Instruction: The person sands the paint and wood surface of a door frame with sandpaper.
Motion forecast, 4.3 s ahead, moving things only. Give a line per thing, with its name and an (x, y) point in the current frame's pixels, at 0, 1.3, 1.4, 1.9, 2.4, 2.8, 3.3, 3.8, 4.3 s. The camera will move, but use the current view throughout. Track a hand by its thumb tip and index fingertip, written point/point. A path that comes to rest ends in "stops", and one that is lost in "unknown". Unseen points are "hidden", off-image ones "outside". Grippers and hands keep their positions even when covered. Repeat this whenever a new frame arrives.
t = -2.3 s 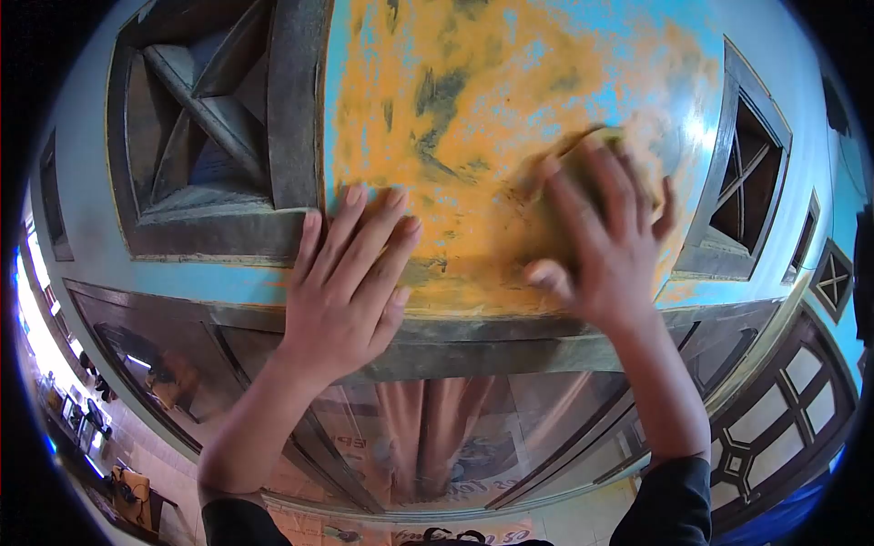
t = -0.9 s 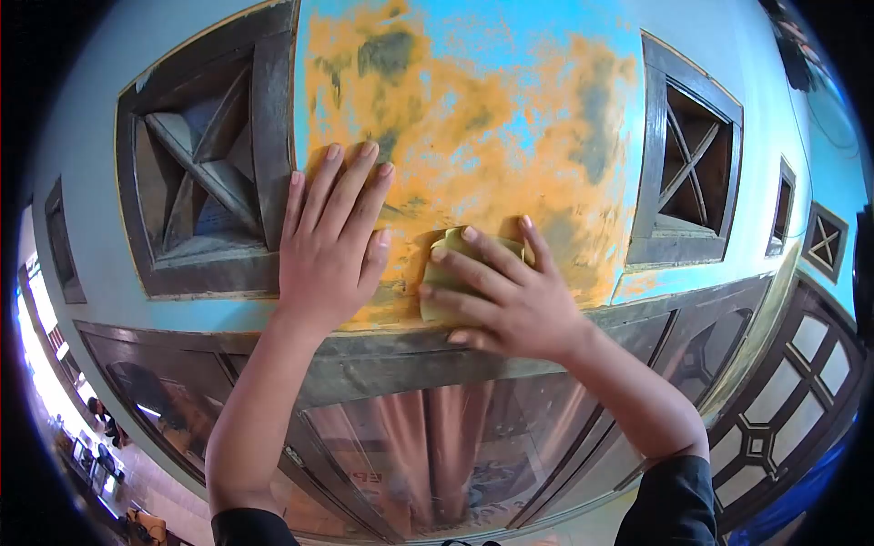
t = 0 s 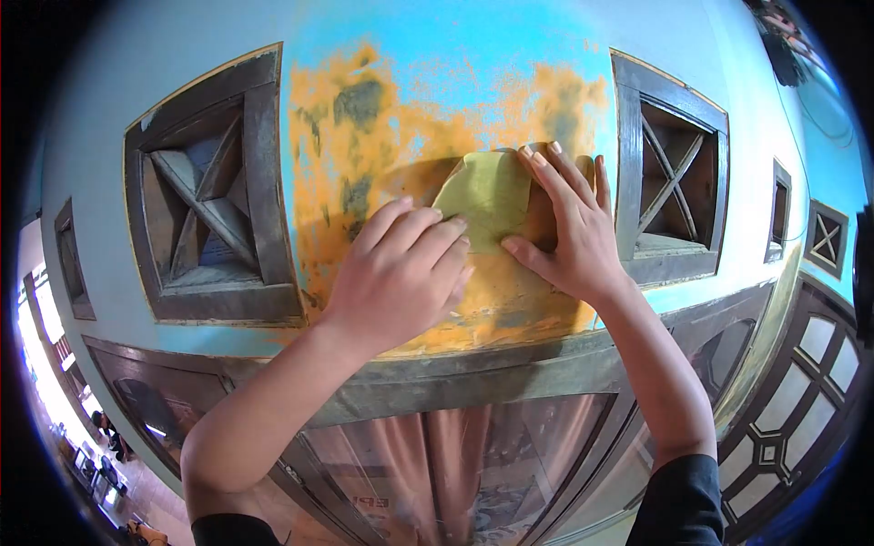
yellow-green sandpaper sheet: (483, 202) (451, 165) (457, 180) (389, 106) (352, 97) (396, 114) (355, 32) hidden hidden
left hand: (454, 274)/(458, 242) (484, 270)/(488, 186) (483, 266)/(485, 174) (454, 211)/(453, 126) (421, 183)/(408, 102) (441, 205)/(445, 132) (423, 77)/(399, 16) (452, 69)/(425, 8) (468, 71)/(443, 10)
right hand: (507, 238)/(525, 155) (546, 216)/(565, 147) (544, 216)/(561, 149) (547, 209)/(563, 149) (542, 208)/(553, 158) (536, 212)/(543, 163) (538, 109)/(542, 60) (564, 100)/(560, 60) (573, 99)/(569, 62)

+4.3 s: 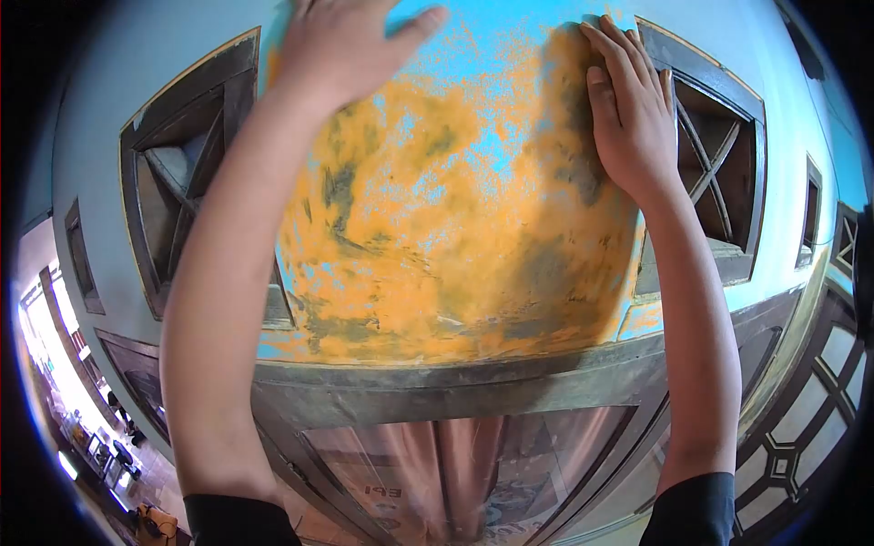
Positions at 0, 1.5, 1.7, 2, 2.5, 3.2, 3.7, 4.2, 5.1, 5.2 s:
yellow-green sandpaper sheet: hidden hidden (459, 39) (435, 8) (517, 243) (450, 164) (411, 233) (324, 226) (318, 328) (318, 324)
left hand: (465, 36)/outside (463, 37)/outside (477, 117)/(485, 36) (496, 104)/(492, 25) (531, 314)/(555, 232) (496, 275)/(499, 183) (451, 304)/(452, 222) (404, 311)/(374, 226) (388, 378)/(331, 312) (388, 374)/(332, 309)

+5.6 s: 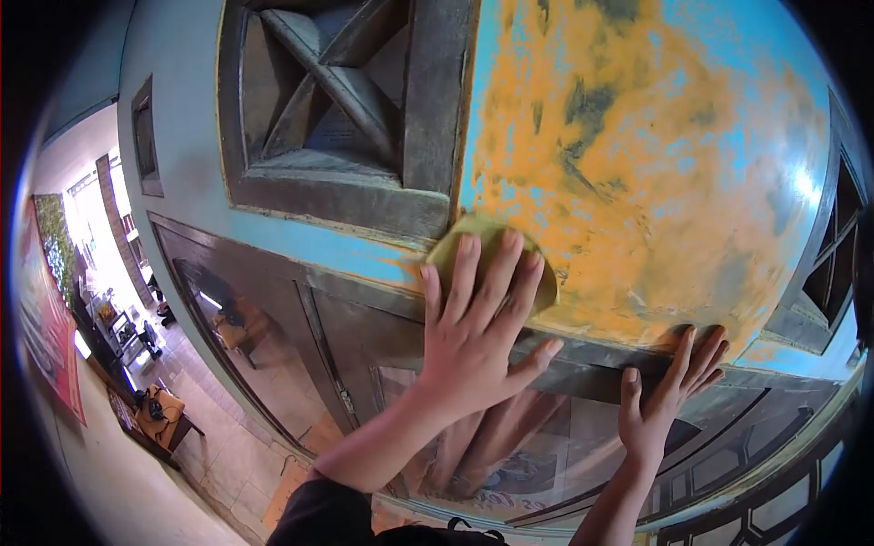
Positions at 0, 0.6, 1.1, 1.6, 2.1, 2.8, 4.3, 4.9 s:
yellow-green sandpaper sheet: (467, 278) (448, 303) (391, 252) (369, 288) (359, 265) (387, 280) (386, 280) (508, 302)
right hand: (632, 367)/(691, 326) (630, 375)/(690, 331) (622, 375)/(689, 332) (618, 370)/(688, 332) (615, 370)/(686, 332) (601, 367)/(657, 324) (554, 357)/(589, 318) (548, 408)/(588, 354)

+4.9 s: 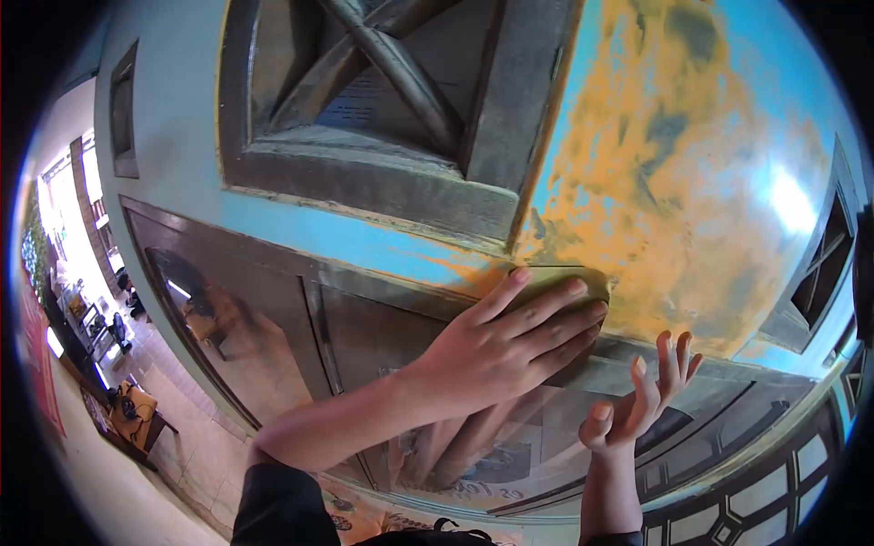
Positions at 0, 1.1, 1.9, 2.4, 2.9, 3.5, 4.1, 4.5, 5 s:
yellow-green sandpaper sheet: (549, 303) (559, 308) (576, 272) (536, 303) (526, 296) (545, 256) (507, 290) (538, 262) (524, 269)
left hand: (550, 359)/(579, 330) (419, 284)/(423, 236) (423, 281)/(432, 234) (421, 280)/(429, 233) (420, 281)/(426, 233) (403, 274)/(417, 224) (406, 275)/(420, 226) (404, 275)/(418, 227) (400, 276)/(413, 229)
right hand: (599, 406)/(635, 354) (513, 355)/(508, 318) (526, 331)/(513, 282) (492, 361)/(486, 301) (472, 368)/(475, 294) (472, 342)/(473, 254) (456, 362)/(444, 288) (456, 352)/(461, 275) (451, 358)/(434, 286)

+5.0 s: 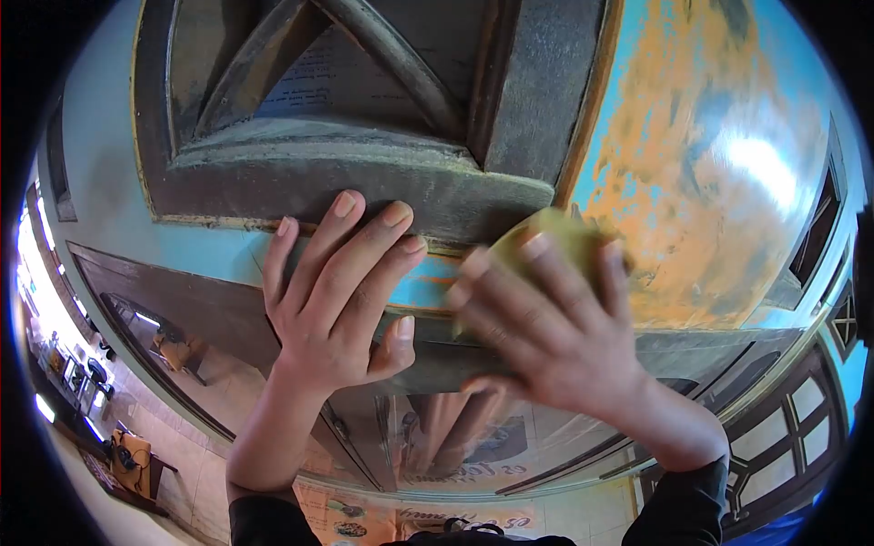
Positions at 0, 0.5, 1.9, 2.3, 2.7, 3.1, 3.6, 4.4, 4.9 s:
yellow-green sandpaper sheet: (544, 270) (632, 268) (711, 337) (735, 330) (705, 337) (734, 330) (703, 336) (753, 328) (762, 310)
left hand: (401, 310)/(406, 241) (400, 309)/(395, 241) (605, 371)/(585, 317) (604, 376)/(584, 322) (598, 376)/(581, 327) unknown
right hand: (467, 383)/(440, 308) (544, 359)/(571, 266) (678, 353)/(713, 310) (703, 341)/(732, 305) (675, 359)/(705, 313) (689, 349)/(722, 308) (676, 354)/(710, 312) (716, 346)/(750, 313) (730, 340)/(753, 287)

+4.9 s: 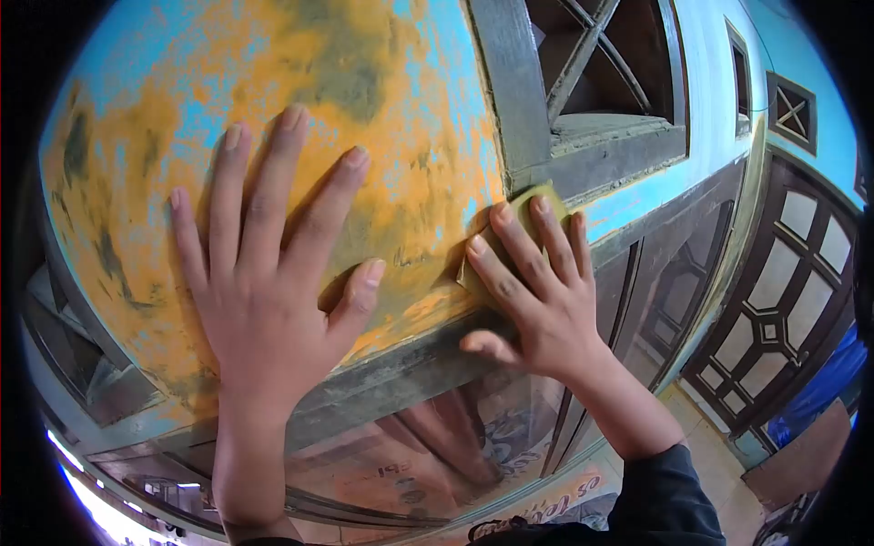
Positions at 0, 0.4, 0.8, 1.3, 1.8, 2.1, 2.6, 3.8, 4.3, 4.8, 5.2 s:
yellow-green sandpaper sheet: (516, 243) (503, 220) (499, 218) (505, 245) (501, 214) (471, 289) (453, 277) (458, 292) (424, 229) (412, 247) (421, 112)
right hand: (448, 336)/(460, 227) (439, 302)/(458, 200) (443, 292)/(462, 199) (444, 307)/(464, 214) (453, 271)/(465, 176) (437, 345)/(427, 251) (425, 352)/(400, 256) (438, 355)/(402, 272) (412, 315)/(373, 187) (411, 350)/(357, 235) (376, 239)/(363, 92)

